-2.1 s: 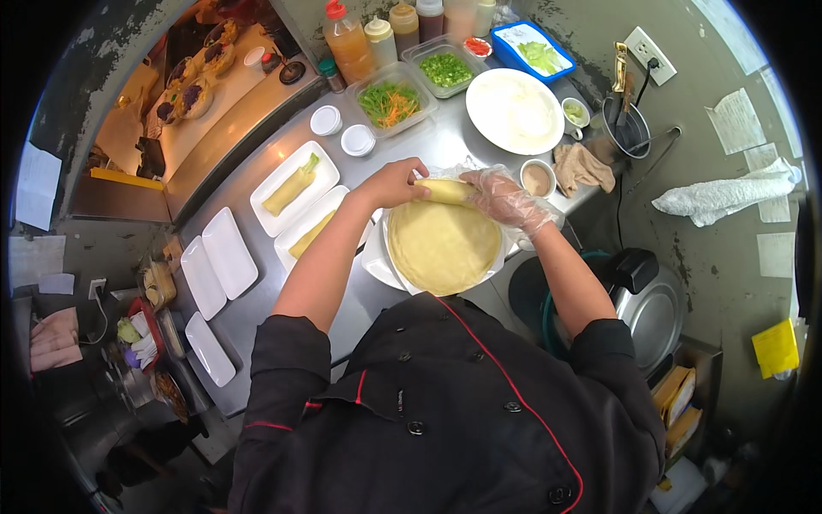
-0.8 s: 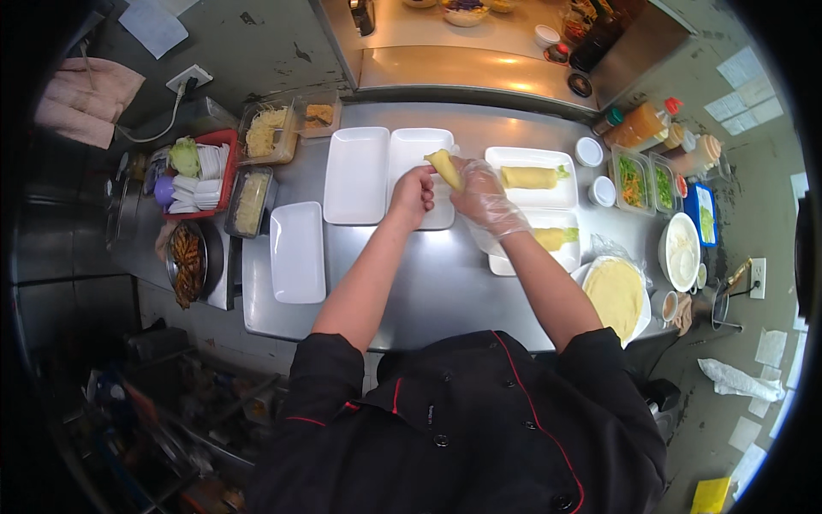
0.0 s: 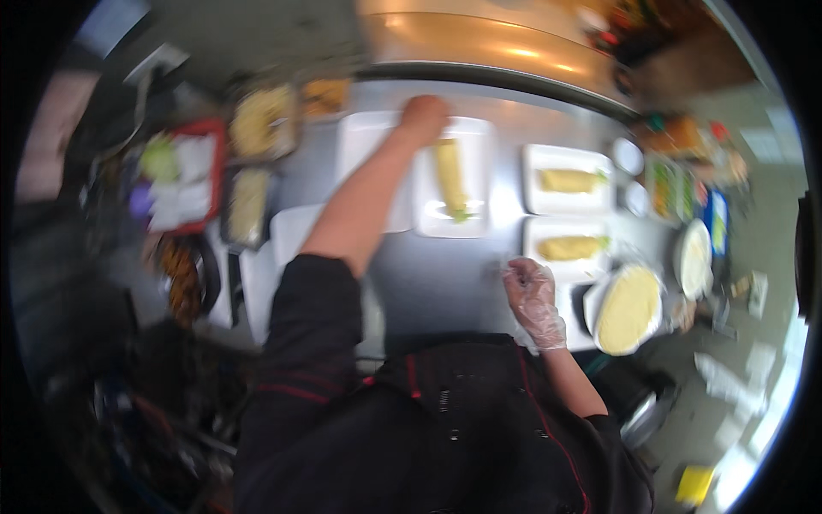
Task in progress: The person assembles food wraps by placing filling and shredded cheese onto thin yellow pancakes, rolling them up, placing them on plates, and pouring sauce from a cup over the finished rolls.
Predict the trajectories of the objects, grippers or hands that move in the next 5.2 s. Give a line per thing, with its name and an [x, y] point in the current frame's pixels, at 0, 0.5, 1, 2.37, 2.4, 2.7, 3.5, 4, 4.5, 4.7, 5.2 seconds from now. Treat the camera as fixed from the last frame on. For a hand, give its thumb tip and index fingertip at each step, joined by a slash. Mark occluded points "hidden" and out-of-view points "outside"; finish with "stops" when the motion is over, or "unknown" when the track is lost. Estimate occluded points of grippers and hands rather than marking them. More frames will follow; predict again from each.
rolled yellow wrap with lettuce: [451, 177] [451, 177] [451, 177] [536, 276] [539, 280] [548, 280] stops
white rectangular plate: [453, 177] [466, 201] [465, 282] [548, 290] [548, 290] [548, 290] [548, 290] [561, 284] [549, 282] stops
white rectangular plate: [370, 167] [370, 167] [370, 167] [370, 167] [370, 167] [375, 170] [439, 151] [478, 171] stops
small white lidded cup: [627, 157] [627, 157] [627, 157] [627, 157] [627, 157] [627, 157] [627, 157] [627, 157] [618, 153] [613, 151] [651, 327]
left hand: [446, 122]/[444, 122] [445, 145]/[439, 144] [412, 261]/[401, 259] [518, 285]/[526, 265] [518, 283]/[525, 263] [365, 203]/[376, 221] [399, 134]/[381, 130] [550, 270]/[543, 261] [602, 160]/[616, 131] [591, 157]/[616, 137] [626, 338]/[664, 296]
right hand: [517, 269]/[520, 262] [514, 296]/[512, 298] [556, 264]/[549, 264] [549, 288]/[557, 260] [551, 289]/[561, 261] [567, 318]/[575, 303] [613, 297]/[613, 291] [593, 245]/[589, 240] [709, 464]/[721, 452] [697, 394]/[702, 382] [655, 326]/[650, 304]

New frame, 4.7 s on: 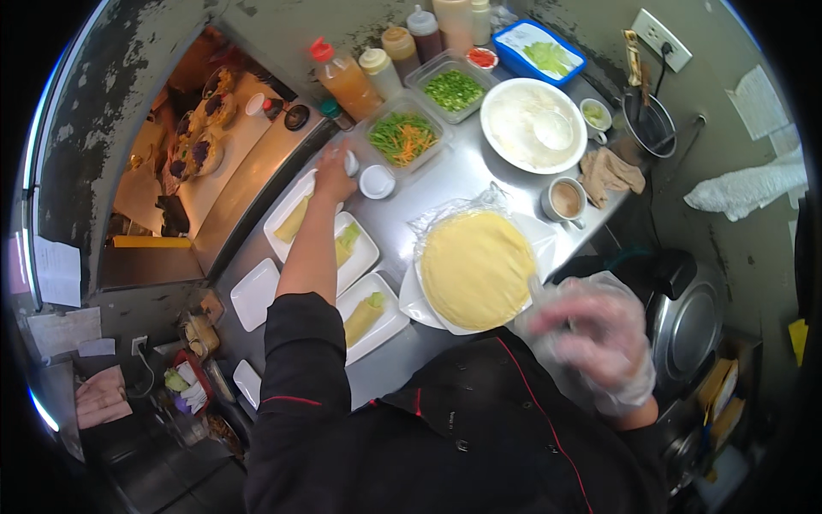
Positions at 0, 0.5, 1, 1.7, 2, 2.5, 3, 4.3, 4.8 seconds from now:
small white lidded cup: [347, 162] [478, 279] [598, 506] hidden hidden hidden hidden hidden hidden
small white cup: [376, 182] [376, 182] [360, 145] [508, 345] [465, 328] [478, 293] [517, 298] hidden hidden
small round white lid: [376, 181] [376, 181] [360, 144] [506, 344] [462, 327] [423, 303] [452, 319] hidden hidden
left hand: [350, 180]/[350, 143] [478, 307]/[477, 226] [376, 154]/[356, 133] [512, 349]/[515, 314] [482, 327]/[473, 295] [443, 298]/[434, 269] [485, 331]/[456, 273] [420, 348]/[419, 339] [434, 325]/[431, 315]
right hand: [548, 350]/[542, 323] [484, 273]/[487, 243] [596, 502]/[599, 513] [520, 316]/[496, 306] [481, 292]/[460, 292] [492, 266]/[481, 275] [521, 284]/[536, 260] [463, 263]/[462, 262] [477, 273]/[478, 269]

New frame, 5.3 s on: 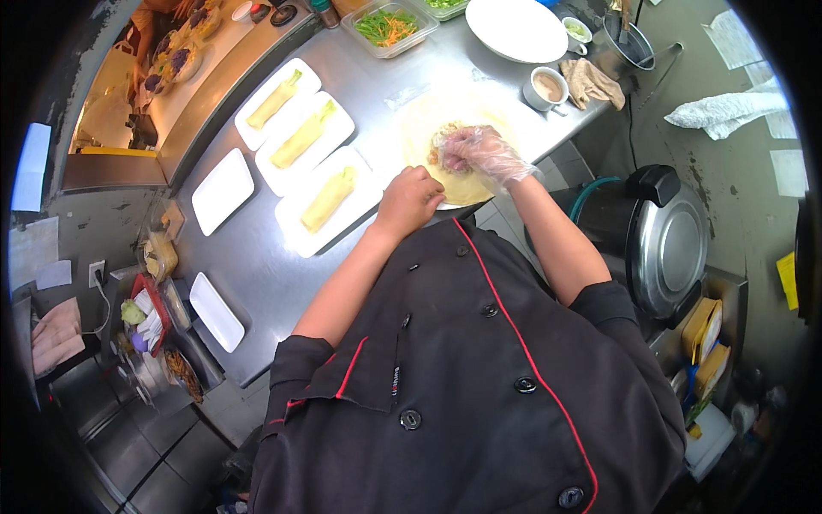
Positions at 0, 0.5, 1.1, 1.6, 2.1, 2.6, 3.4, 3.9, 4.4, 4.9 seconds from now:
thin yellow pancake wrap: [456, 150] [456, 150] [456, 150] [472, 141] [470, 142] [468, 144] [471, 144] [473, 143] [466, 143] [454, 145]
lump of beige filling: [450, 149] [442, 155] [442, 154] [468, 158] stops
left hand: [438, 197]/[438, 191] [444, 194]/[442, 191] [425, 135]/[427, 129] [497, 132]/[500, 129] [499, 128]/[503, 125] [502, 135]/[503, 132] [500, 131]/[502, 127] [482, 134]/[490, 131] [472, 183]/[468, 178] [466, 182]/[464, 177]
right hand: [448, 145]/[447, 149] [447, 169]/[440, 151] [459, 166]/[445, 150] [536, 156]/[537, 150] [531, 151]/[529, 145] [530, 162]/[529, 153] [510, 157]/[512, 150] [514, 161]/[518, 161] [494, 165]/[493, 171] [485, 186]/[485, 165]

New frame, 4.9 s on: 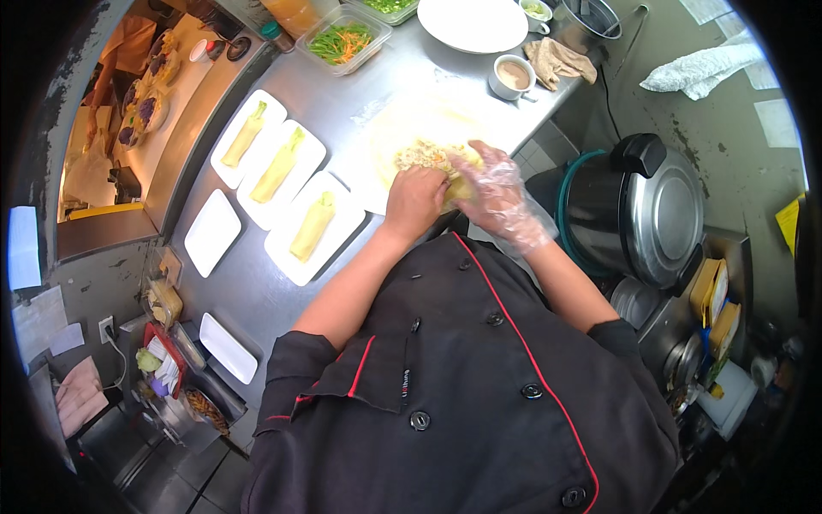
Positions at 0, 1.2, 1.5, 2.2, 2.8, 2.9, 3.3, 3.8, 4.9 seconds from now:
thin yellow pancake wrap: [428, 154] [417, 141] [430, 142] [443, 138] [438, 144] [439, 143] [439, 148] [437, 144] [427, 145]
green lettuce leaf: hidden hidden hidden hidden hidden hidden outside [455, 136] [458, 130]
left hand: [447, 186]/[444, 182] [416, 119]/[412, 113] [403, 153]/[398, 137] [443, 140]/[454, 128] [450, 147]/[447, 148] [451, 148]/[448, 148] [448, 156]/[448, 144] [448, 147]/[445, 134] [395, 145]/[392, 147]
right hand: [466, 188]/[463, 167] [444, 169]/[438, 143] [468, 162]/[460, 133] [469, 168]/[457, 151] outside outside outside [469, 128]/[466, 124] [469, 165]/[457, 131]

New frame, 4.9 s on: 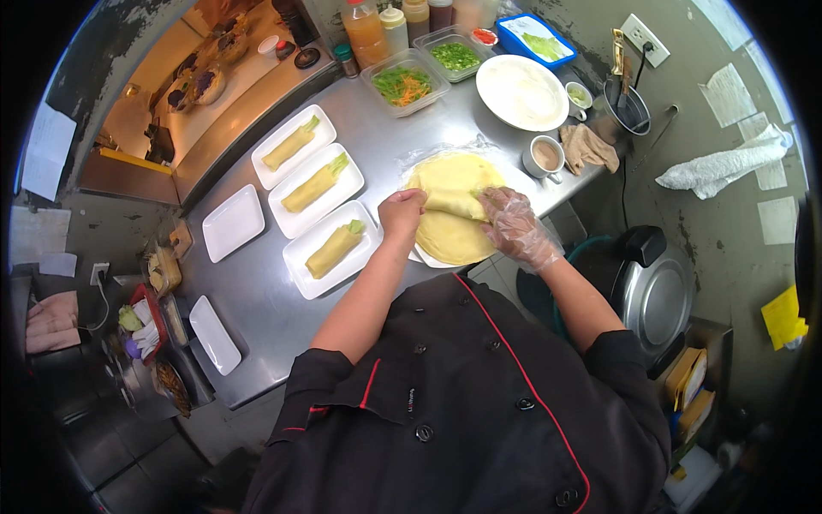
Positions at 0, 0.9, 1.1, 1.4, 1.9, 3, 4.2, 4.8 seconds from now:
thin yellow pancake wrap: [453, 202] [462, 185] [454, 186] [458, 187] [451, 185] [457, 161] [248, 216] [250, 220]
left hand: [424, 195]/[421, 195] [446, 181]/[441, 170] [432, 170]/[424, 165] [439, 175]/[435, 174] [444, 194]/[446, 175] [429, 160]/[432, 163] [243, 237]/[245, 232] [232, 253]/[232, 252]
right hand: [486, 228]/[482, 195] [484, 193]/[488, 175] [473, 208]/[480, 184] [472, 206]/[473, 180] [460, 196]/[457, 178] [467, 176]/[455, 144] [247, 221]/[225, 218] [245, 234]/[228, 207]

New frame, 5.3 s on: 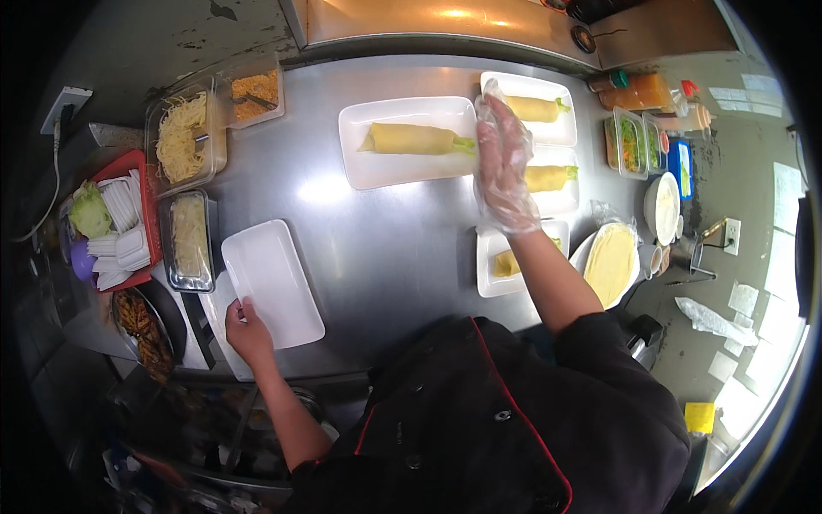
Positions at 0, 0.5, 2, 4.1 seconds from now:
white rectangular plate: [272, 284] [380, 270] [459, 303] [459, 303]
left hand: [248, 301]/[240, 298] [385, 305]/[390, 321] [346, 256]/[347, 251] [790, 354]/[787, 331]
right hand: [455, 143]/[466, 114] [449, 177]/[454, 151] [654, 270]/[659, 260] unknown

